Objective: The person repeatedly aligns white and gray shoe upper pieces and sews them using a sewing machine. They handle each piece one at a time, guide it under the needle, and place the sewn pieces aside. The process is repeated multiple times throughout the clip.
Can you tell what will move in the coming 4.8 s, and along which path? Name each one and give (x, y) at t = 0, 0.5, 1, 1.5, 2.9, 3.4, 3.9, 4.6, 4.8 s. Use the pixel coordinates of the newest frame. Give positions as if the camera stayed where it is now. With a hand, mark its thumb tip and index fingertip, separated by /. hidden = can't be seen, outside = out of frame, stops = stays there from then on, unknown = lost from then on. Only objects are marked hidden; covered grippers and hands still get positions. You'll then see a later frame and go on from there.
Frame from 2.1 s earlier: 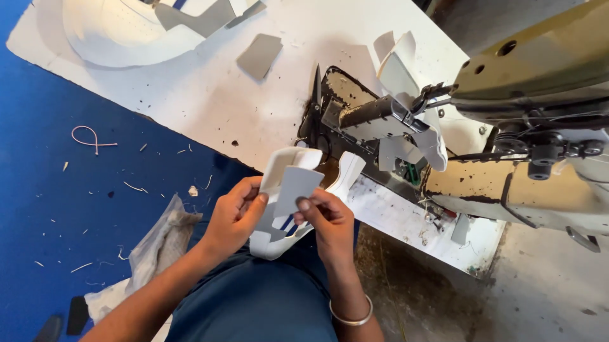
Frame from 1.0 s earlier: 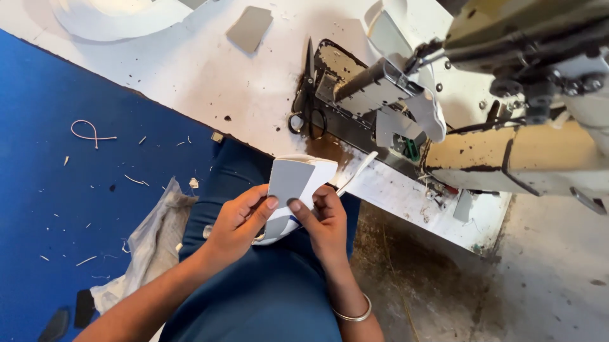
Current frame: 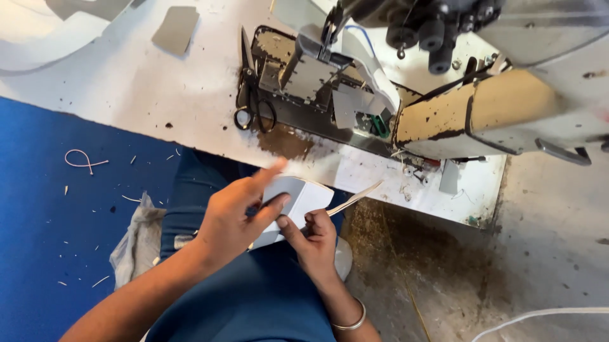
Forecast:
white shoe upper with gray and blue panels: (297, 211) (306, 118) (299, 89) (300, 86) (327, 93) (324, 99) (277, 109) stops
gray fabric patch: (283, 195) (302, 82) (302, 41) (302, 40) (319, 46) (326, 35) (266, 31) (284, 25) (284, 25)
left hand: (282, 198)/(278, 162) (306, 105)/(316, 79) (302, 72)/(312, 50) (300, 72)/(308, 49) outside (318, 44)/(319, 3) (253, 48)/(251, 27) (199, 102)/(197, 85) (200, 104)/(198, 88)
right hand: (283, 221)/(291, 203) (303, 126)/(311, 109) (301, 99)/(312, 84) (309, 101)/(334, 87) unknown

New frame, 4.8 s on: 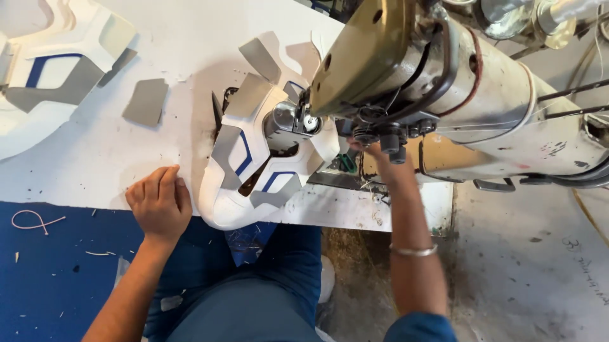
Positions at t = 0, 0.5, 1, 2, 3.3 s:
left hand: (179, 179)/(174, 166) (180, 182)/(179, 170) (183, 185)/(182, 173) (318, 137)/(312, 115) (252, 234)/(254, 232)
right hand: (363, 129)/(357, 124) (345, 134)/(354, 119) (328, 118)/(326, 114) (321, 113)/(323, 101) (435, 174)/(434, 173)

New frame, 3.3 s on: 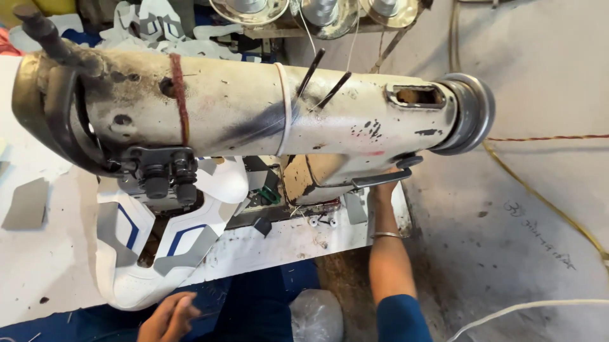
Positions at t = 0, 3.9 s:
left hand: (184, 298)/(190, 293) (181, 319)/(186, 311)
right hand: (384, 162)/(383, 161) (377, 173)/(373, 167)

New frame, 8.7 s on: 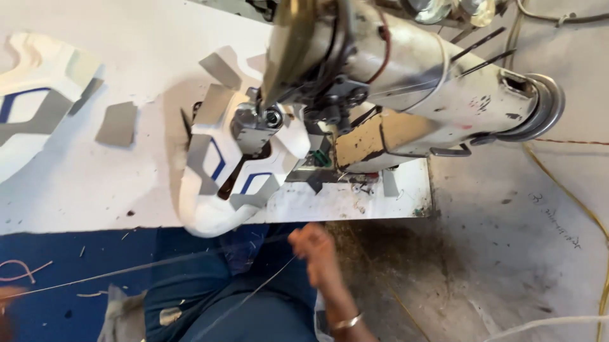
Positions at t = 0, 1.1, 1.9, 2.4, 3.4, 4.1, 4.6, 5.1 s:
small metal bobbin: hidden (233, 221) (218, 199) (213, 188) (266, 115) stops
green-handled thread snips: (321, 158) (315, 188) (262, 187) (257, 188) (286, 110) (449, 96) (551, 88) (459, 110)
sewing machine handwheel: (538, 109) (538, 109) (538, 109) (538, 109) (538, 109) (538, 109) (513, 113) (515, 112)
left hand: (45, 289)/(52, 283) (231, 227)/(232, 216) (210, 209)/(217, 195) (212, 197)/(215, 187) (270, 136)/(274, 137) (210, 108)/(204, 91) (240, 97)/(246, 100) (246, 109)/(249, 111)
right hand: (294, 241)/(303, 251) (317, 205)/(315, 203) (250, 207)/(252, 189) (244, 205)/(244, 204) (275, 114)/(276, 115) (357, 151)/(355, 149) (523, 90)/(523, 103) (533, 149)/(512, 142)

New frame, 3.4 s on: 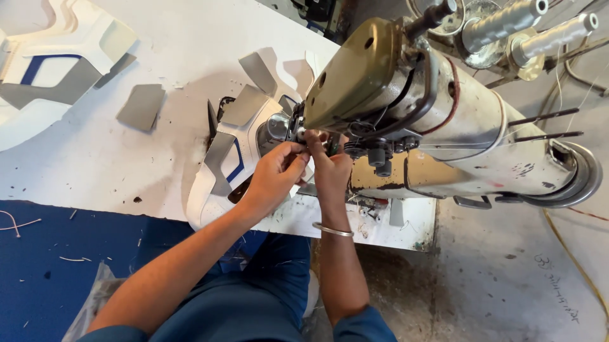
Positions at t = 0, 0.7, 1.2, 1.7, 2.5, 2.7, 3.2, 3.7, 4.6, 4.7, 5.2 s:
green-handled thread snips: (332, 144) (512, 150) outside (515, 163) (349, 179) (326, 157) (324, 172) (305, 174) (324, 191) (326, 192) (332, 198)
left hand: (304, 158)/(307, 159) (249, 129)/(245, 110) (281, 118)/(286, 119) (283, 127)/(285, 127) (277, 122)/(286, 122) (276, 125)/(285, 124) (248, 144)/(242, 137) (247, 173)/(253, 172) (232, 239)/(236, 240) (236, 238)/(238, 238) (202, 278)/(204, 269)
right hand: (313, 136)/(313, 135) (387, 178)/(385, 174) (584, 146)/(579, 157) (579, 208)/(555, 194) (346, 167)/(352, 158) (300, 143)/(304, 134) (301, 159)/(301, 158) (285, 164)/(298, 145) (279, 178)/(277, 176) (268, 178)/(270, 174) (321, 200)/(335, 189)

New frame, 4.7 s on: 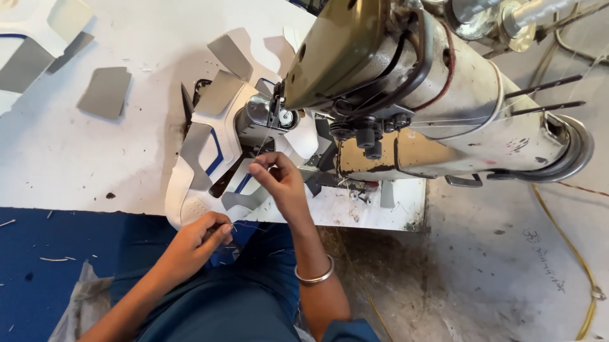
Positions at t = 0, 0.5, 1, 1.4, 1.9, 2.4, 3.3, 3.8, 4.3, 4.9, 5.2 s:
white shoe upper with gray and blue panels: (231, 161) (231, 161) (231, 161) (231, 161) (231, 161) (232, 171) (269, 179) (271, 175) (269, 175) (268, 173) (265, 173)
gray fabric patch: (219, 94) (219, 94) (219, 94) (219, 94) (219, 94) (221, 97) (271, 131) (269, 127) (266, 129) (270, 121) (268, 121)
green-handled thread snips: (317, 180) (323, 186) (337, 177) (322, 143) (319, 136) (319, 166) (323, 172) (324, 170) (325, 167) hidden hidden
left hand: (228, 230)/(230, 230) (194, 271)/(197, 262) (206, 264)/(203, 258) (200, 273)/(199, 264) (196, 241)/(196, 232) (229, 95)/(209, 64) (272, 130)/(275, 105) (269, 130)/(271, 104) (266, 132)/(267, 106) (268, 125)/(270, 97) (268, 125)/(270, 97)
right hand: (258, 167)/(260, 163) (313, 190)/(327, 178) (323, 168)/(325, 158) (309, 130)/(316, 126) (299, 131)/(308, 127) (305, 166)/(313, 163) (316, 175)/(331, 167) (309, 120)/(303, 133) (308, 112)/(300, 114) (297, 112)/(293, 111) (292, 109)/(287, 109)

